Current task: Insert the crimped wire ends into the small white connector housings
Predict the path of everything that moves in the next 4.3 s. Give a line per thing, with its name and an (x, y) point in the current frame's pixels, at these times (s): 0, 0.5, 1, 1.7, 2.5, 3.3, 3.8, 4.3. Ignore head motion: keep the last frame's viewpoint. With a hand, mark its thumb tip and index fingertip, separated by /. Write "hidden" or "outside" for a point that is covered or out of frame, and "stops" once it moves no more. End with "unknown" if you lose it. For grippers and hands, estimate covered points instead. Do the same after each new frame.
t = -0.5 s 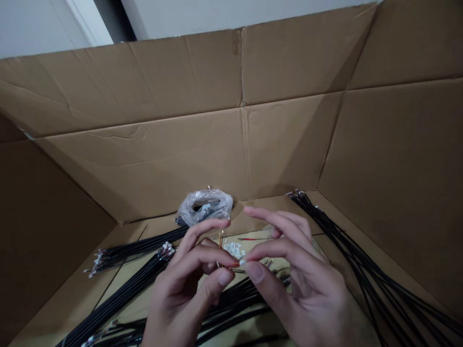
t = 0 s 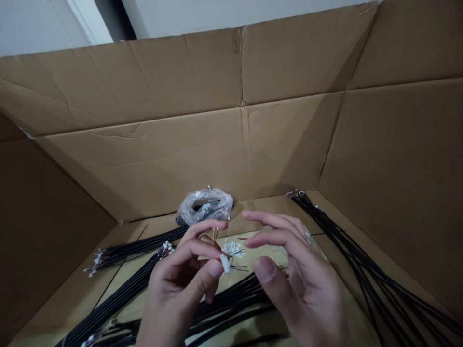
black cable with colored wire ends: (214, 253) (218, 262) (234, 255) (233, 257) (244, 279) (234, 264) (229, 267) (229, 274)
small white connector housing: (225, 263) (212, 255) (244, 257) (252, 256) (263, 275) (261, 250) (253, 250) (257, 263)
left hand: (225, 251)/(223, 270) (220, 244)/(220, 266) (242, 253)/(245, 272) (246, 251)/(251, 266) (261, 287)/(259, 284) (231, 259)/(230, 290) (225, 265)/(225, 299) (226, 270)/(225, 305)
right hand: (243, 257)/(242, 258) (233, 262)/(228, 271) (246, 248)/(246, 258) (258, 233)/(252, 244) (252, 269)/(254, 274) (253, 250)/(264, 256) (248, 245)/(251, 251) (256, 261)/(237, 238)

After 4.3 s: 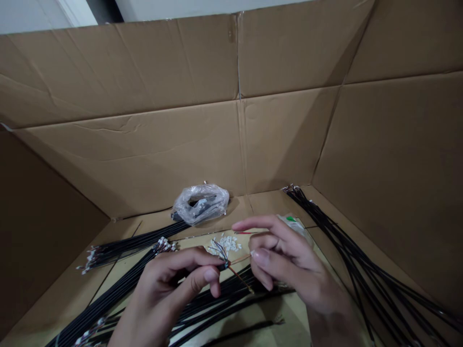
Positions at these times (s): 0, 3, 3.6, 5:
black cable with colored wire ends: (224, 265) (219, 272) (222, 274) (224, 278)
small white connector housing: (252, 254) hidden (253, 256) (265, 289)
right hand: (251, 251)/(232, 230) (260, 277)/(269, 288) (249, 309)/(249, 297) (260, 289)/(250, 293)

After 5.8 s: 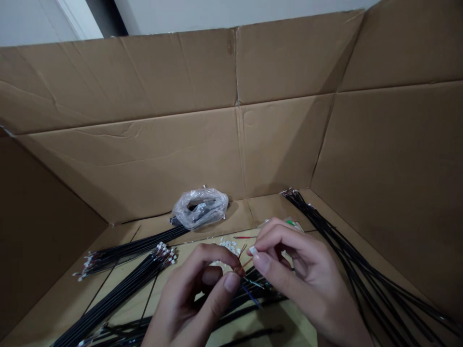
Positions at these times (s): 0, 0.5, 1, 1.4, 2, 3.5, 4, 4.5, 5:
black cable with colored wire ends: (239, 273) (235, 263) (237, 263) (236, 262) (229, 252) (214, 257) (217, 255) stops
small white connector housing: (252, 251) (256, 241) (247, 257) (246, 260) (242, 255) (245, 242) (245, 243) (246, 246) (245, 250)
left hand: (233, 267)/(237, 276) (232, 259)/(233, 262) (233, 261)/(234, 267) (232, 259)/(235, 264) (227, 250)/(232, 261) (219, 254)/(223, 252) (217, 255)/(225, 255) (215, 255)/(235, 257) (212, 257)/(229, 260)
right hand: (249, 253)/(256, 267) (253, 239)/(246, 248) (244, 244)/(243, 248) (249, 246)/(240, 256) (251, 258)/(264, 273) (244, 238)/(244, 257) (245, 236)/(248, 263) (245, 240)/(247, 263) (241, 237)/(244, 259)

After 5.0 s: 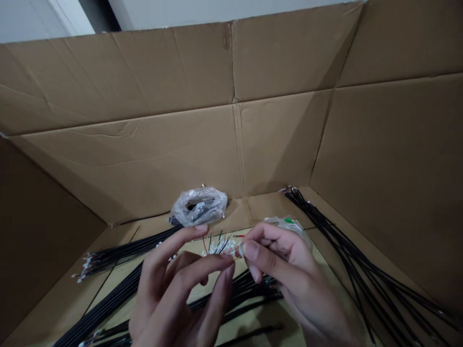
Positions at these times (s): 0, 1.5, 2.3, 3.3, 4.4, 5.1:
black cable with colored wire ends: (216, 256) (206, 246) (206, 247) (224, 250) (231, 250) (234, 248)
small white connector housing: (242, 250) (233, 249) (227, 250) (236, 255) (241, 235) (240, 235)
left hand: (209, 257)/(226, 261) (209, 249)/(222, 255) (206, 246)/(218, 256) (226, 245)/(234, 255) (234, 241)/(242, 249) (238, 235)/(241, 250)
right hand: (238, 237)/(242, 259) (229, 240)/(232, 261) (226, 244)/(226, 264) (228, 256)/(227, 242) (243, 227)/(242, 241) (244, 227)/(240, 241)

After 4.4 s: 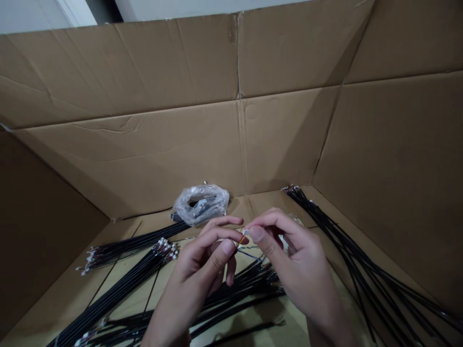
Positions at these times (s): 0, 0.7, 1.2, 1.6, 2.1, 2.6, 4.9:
black cable with colored wire ends: (235, 247) (238, 245) (237, 241) (240, 244) (238, 242) (207, 238) (216, 236)
small white connector housing: (245, 232) (245, 232) (245, 235) (246, 234) (244, 232) (209, 221) (224, 222)
left hand: (238, 238)/(247, 246) (242, 232)/(245, 247) (243, 233)/(244, 250) (242, 238)/(243, 262) (240, 234)/(241, 259) (207, 224)/(206, 256) (213, 224)/(213, 255)
right hand: (248, 224)/(246, 238) (249, 224)/(244, 238) (246, 229)/(243, 241) (246, 228)/(244, 245) (242, 228)/(241, 243) (291, 216)/(325, 268) unknown

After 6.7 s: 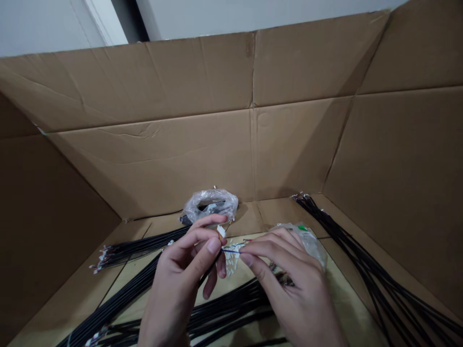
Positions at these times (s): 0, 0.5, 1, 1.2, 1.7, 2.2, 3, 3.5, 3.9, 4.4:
left hand: (223, 234)/(228, 235) (226, 234)/(232, 247) (231, 235)/(228, 260) (230, 233)/(228, 259) (229, 236)/(226, 257) (233, 238)/(230, 257) (227, 235)/(227, 266) (229, 239)/(227, 264) stops
right hand: (242, 249)/(237, 264) (245, 254)/(240, 265) (278, 249)/(281, 279) (287, 249)/(290, 307) (259, 269)/(248, 275) (254, 268)/(246, 281) (249, 260)/(244, 265) (244, 265)/(239, 273) (244, 258)/(238, 264) (248, 259)/(240, 266)

